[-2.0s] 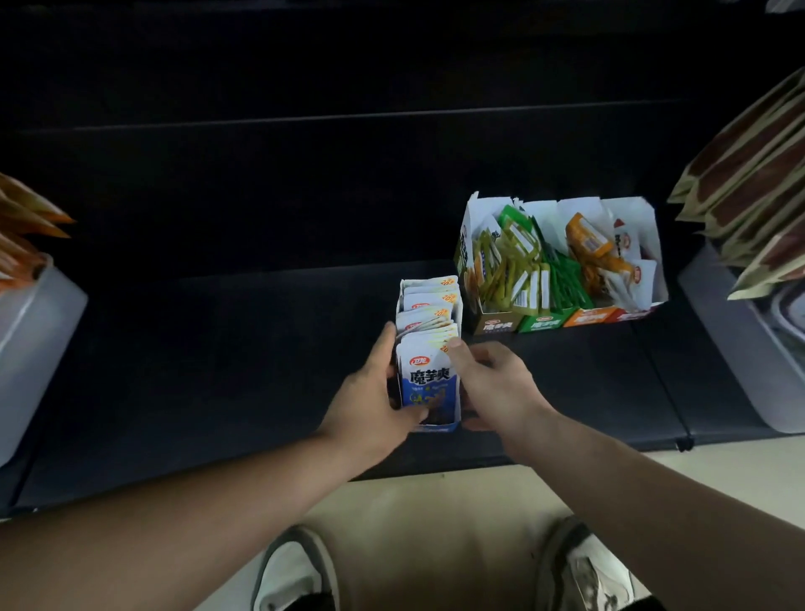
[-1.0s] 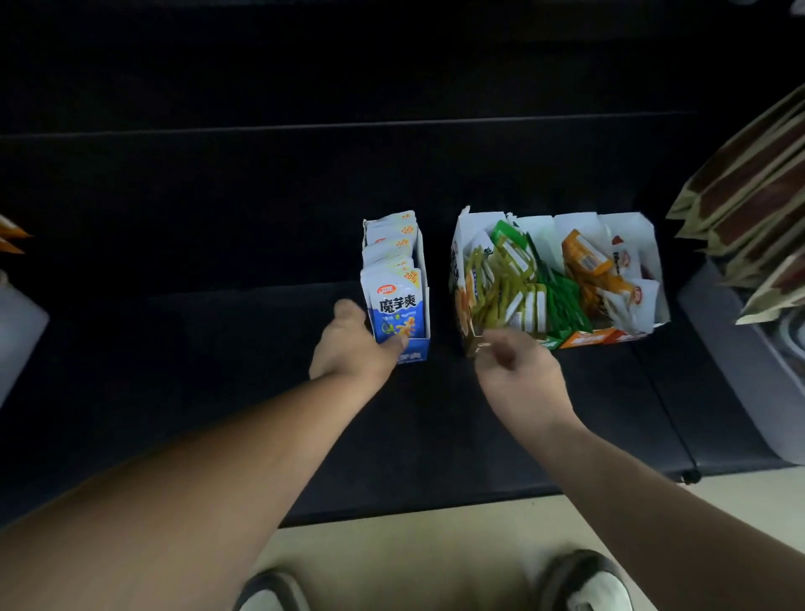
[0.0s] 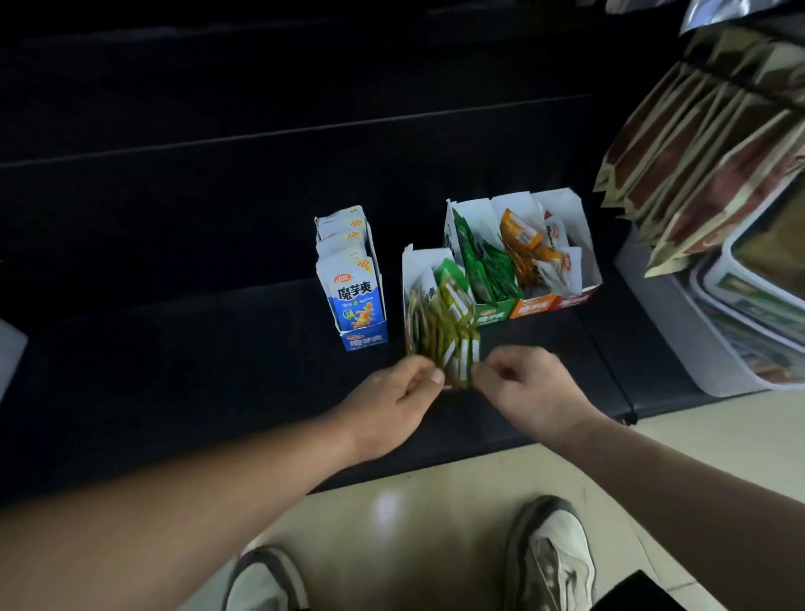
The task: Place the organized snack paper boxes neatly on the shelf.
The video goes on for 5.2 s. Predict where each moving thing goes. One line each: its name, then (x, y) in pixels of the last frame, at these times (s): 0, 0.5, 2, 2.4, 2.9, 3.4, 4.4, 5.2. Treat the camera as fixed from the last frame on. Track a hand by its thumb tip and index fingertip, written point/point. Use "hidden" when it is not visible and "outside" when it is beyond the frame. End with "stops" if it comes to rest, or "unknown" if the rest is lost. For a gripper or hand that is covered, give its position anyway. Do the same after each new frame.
brown snack box with olive-gold packets: (439, 320) (419, 378) (430, 358) (430, 371) (423, 369) (420, 366) (412, 367) (409, 364)
olive-gold snack packet: hidden hidden hidden hidden hidden hidden (389, 351) (330, 339)
left hand: (440, 373)/(443, 377) (429, 449)/(424, 469) (443, 430)/(419, 320) (440, 366)/(416, 322) (429, 378)/(399, 318) (436, 438)/(424, 322) (396, 378)/(380, 386) (304, 288)/(301, 305)
right hand: (475, 368)/(493, 392) (433, 433)/(443, 463) (452, 399)/(437, 351) (469, 405)/(456, 377) (455, 412)/(437, 387) (449, 427)/(431, 377) (416, 423)/(414, 372) (394, 373)/(403, 370)

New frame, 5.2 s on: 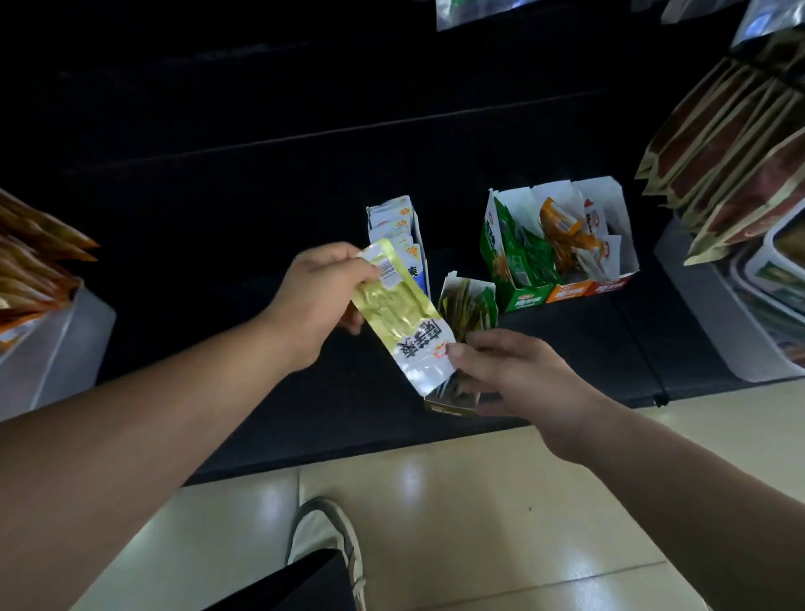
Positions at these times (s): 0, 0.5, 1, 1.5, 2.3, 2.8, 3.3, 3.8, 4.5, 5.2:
olive-gold snack packet: (404, 316) (474, 319) (485, 339) (475, 364) (458, 397) (458, 397) (458, 397) (458, 397) hidden hidden
olive-gold snack packet: hidden hidden hidden hidden (449, 332) (434, 308) (489, 287) (484, 355) (454, 391) (458, 392)
left hand: (372, 272)/(370, 287) (428, 323)/(434, 339) (422, 326)/(434, 334) (416, 354)/(426, 361) (453, 307)/(453, 304) (398, 248)/(401, 258) (423, 299)/(429, 300) (458, 408)/(461, 400) (448, 384)/(426, 388) (443, 304)/(434, 315)
right hand: (451, 348)/(455, 346) (485, 326)/(484, 303) (519, 324)/(514, 299) (492, 344)/(487, 350) (477, 335)/(460, 361) (477, 347)/(469, 356) (512, 302)/(514, 293) (502, 342)/(499, 346) (464, 367)/(450, 377) (497, 334)/(491, 363)

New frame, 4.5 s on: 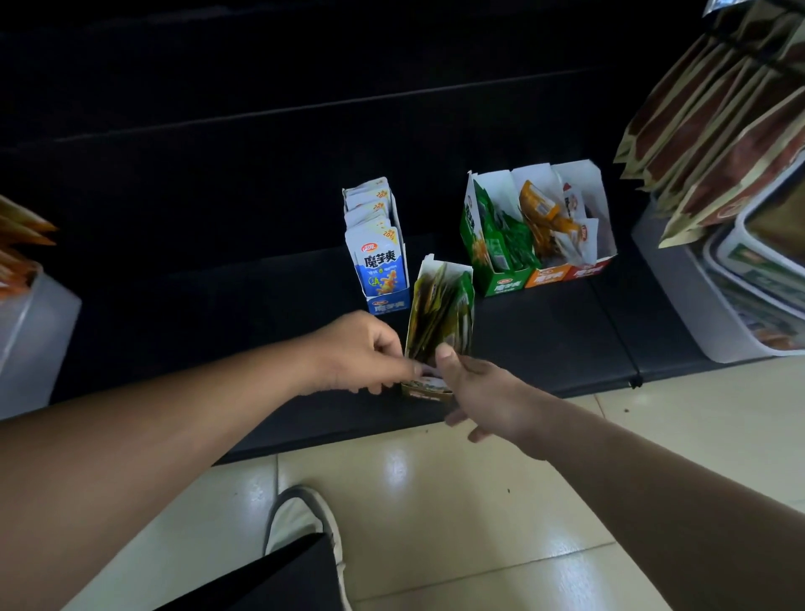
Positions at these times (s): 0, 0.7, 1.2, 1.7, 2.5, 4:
brown snack box with olive-gold packets: (438, 330) (441, 327) (440, 343) (436, 351) (438, 331) (442, 331)
olive-gold snack packet: hidden (423, 312) (413, 259) (466, 305) (435, 353) (436, 369)
left hand: (423, 369)/(401, 374) (419, 290)/(411, 301) (363, 215)/(362, 225) (436, 360)/(416, 370) (410, 370)/(412, 370) (362, 201)/(362, 198)
right hand: (438, 351)/(426, 362) (472, 318)/(466, 347) (462, 296)/(463, 319) (490, 293)/(488, 295) (452, 341)/(441, 345) (472, 300)/(469, 307)

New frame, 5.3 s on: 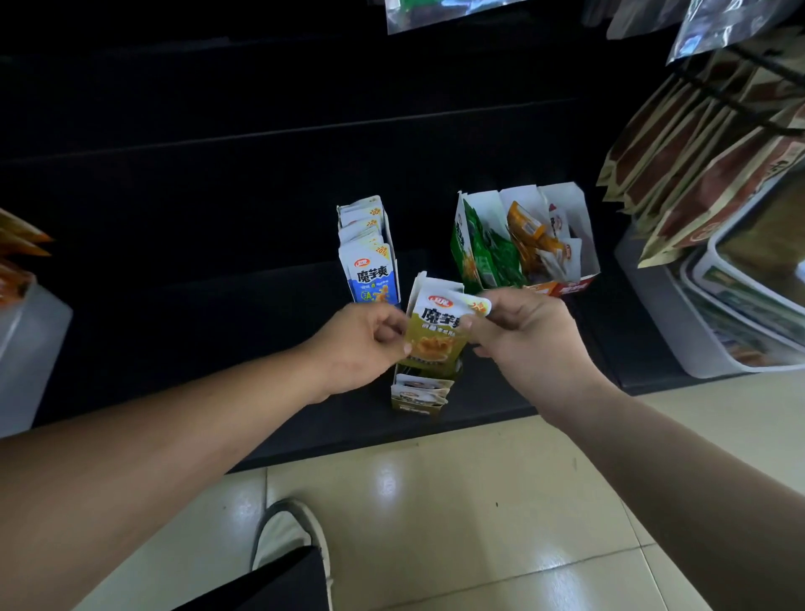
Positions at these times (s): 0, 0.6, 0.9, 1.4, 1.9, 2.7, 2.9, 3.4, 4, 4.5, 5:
olive-gold snack packet: (441, 328) (423, 359) (434, 364) (425, 373) (425, 373) (425, 373) (425, 373) (425, 373) hidden hidden hidden
olive-gold snack packet: hidden hidden hidden (415, 308) (410, 309) (443, 326) (430, 350) (436, 341) (423, 363) stops
olive-gold snack packet: hidden hidden hidden hidden hidden hidden hidden (412, 298) (406, 297) (456, 294) (443, 325)
left hand: (408, 345)/(416, 333) (410, 358)/(420, 364) (422, 353)/(411, 378) (421, 322)/(401, 319) (393, 299)/(401, 303) (370, 332)/(390, 320) (393, 298)/(397, 300) (406, 301)/(404, 306) (358, 262)/(363, 264) (388, 295)/(401, 310) (392, 356)/(416, 356)
right hand: (466, 319)/(457, 319) (431, 355)/(430, 359) (451, 358)/(454, 374) (445, 371)/(440, 388) (456, 344)/(448, 361) (463, 311)/(460, 320) (449, 343)/(437, 350) (465, 333)/(455, 334) (435, 344)/(448, 270) (475, 282)/(474, 279) (464, 309)/(455, 308)

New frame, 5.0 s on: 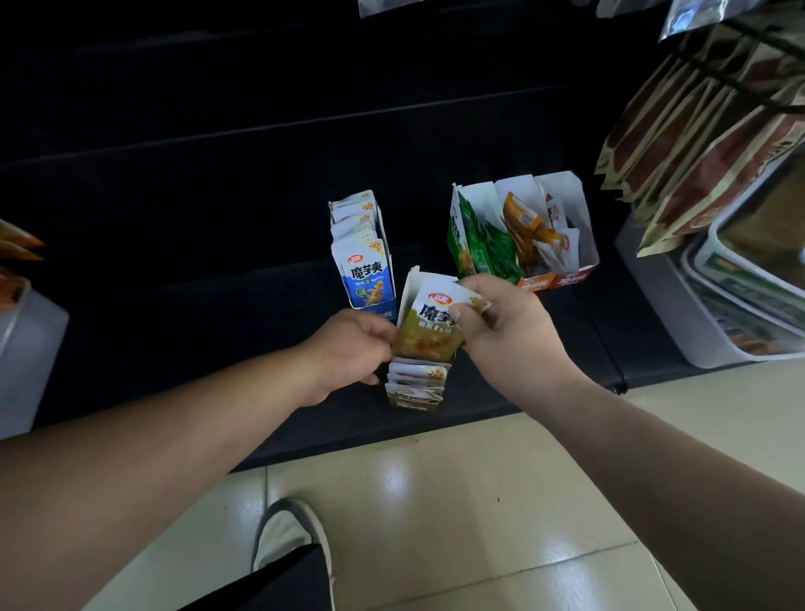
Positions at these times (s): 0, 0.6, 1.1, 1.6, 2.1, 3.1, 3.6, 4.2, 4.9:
olive-gold snack packet: (436, 321) (419, 368) (421, 359) (421, 359) (421, 359) hidden hidden hidden hidden
olive-gold snack packet: hidden hidden hidden hidden (393, 286) (435, 325) (425, 360) (420, 355) (420, 355)
left hand: (386, 354)/(410, 353) (416, 350)/(414, 365) (428, 325)/(418, 336) (410, 329)/(412, 341) (380, 256)/(382, 263) (401, 342)/(410, 331) (417, 354)/(427, 359) (451, 301)/(430, 325) (371, 269)/(363, 243)
right hand: (457, 304)/(447, 303) (437, 367)/(428, 387) (460, 334)/(449, 346) (462, 334)/(451, 344) (457, 318)/(474, 259) (453, 317)/(447, 318) (448, 335)/(442, 326) (467, 326)/(462, 327) (458, 312)/(449, 318)

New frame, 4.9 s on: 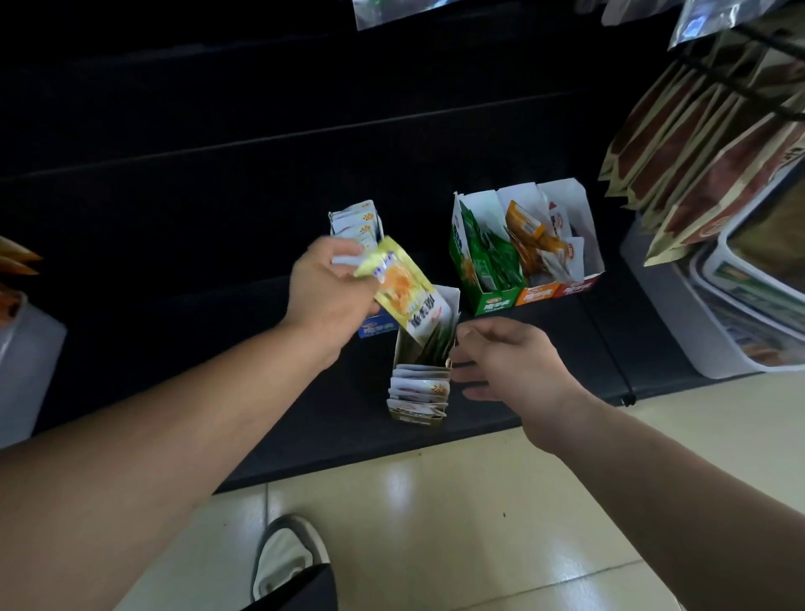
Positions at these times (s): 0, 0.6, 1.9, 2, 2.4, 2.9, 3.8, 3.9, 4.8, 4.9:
olive-gold snack packet: (404, 290) (458, 310) (418, 374) (418, 371) hidden hidden hidden hidden hidden hidden
olive-gold snack packet: hidden hidden hidden hidden hidden (429, 329) (455, 291) (449, 312) (425, 369) (426, 373)
left hand: (373, 282)/(364, 256) (408, 359)/(407, 337) (388, 353)/(408, 349) (396, 337)/(411, 336) (424, 348)/(430, 352) (412, 339)/(429, 321) (401, 364)/(397, 354) (392, 362)/(393, 340) (445, 327)/(424, 351) (469, 332)/(418, 358)
right hand: (462, 326)/(453, 332) (477, 290)/(464, 297) (434, 362)/(431, 388) (442, 355)/(427, 361) (478, 358)/(453, 332) (473, 337)/(458, 321) (488, 272)/(494, 275) (477, 281)/(481, 284) (451, 359)/(432, 353) (471, 356)/(451, 346)

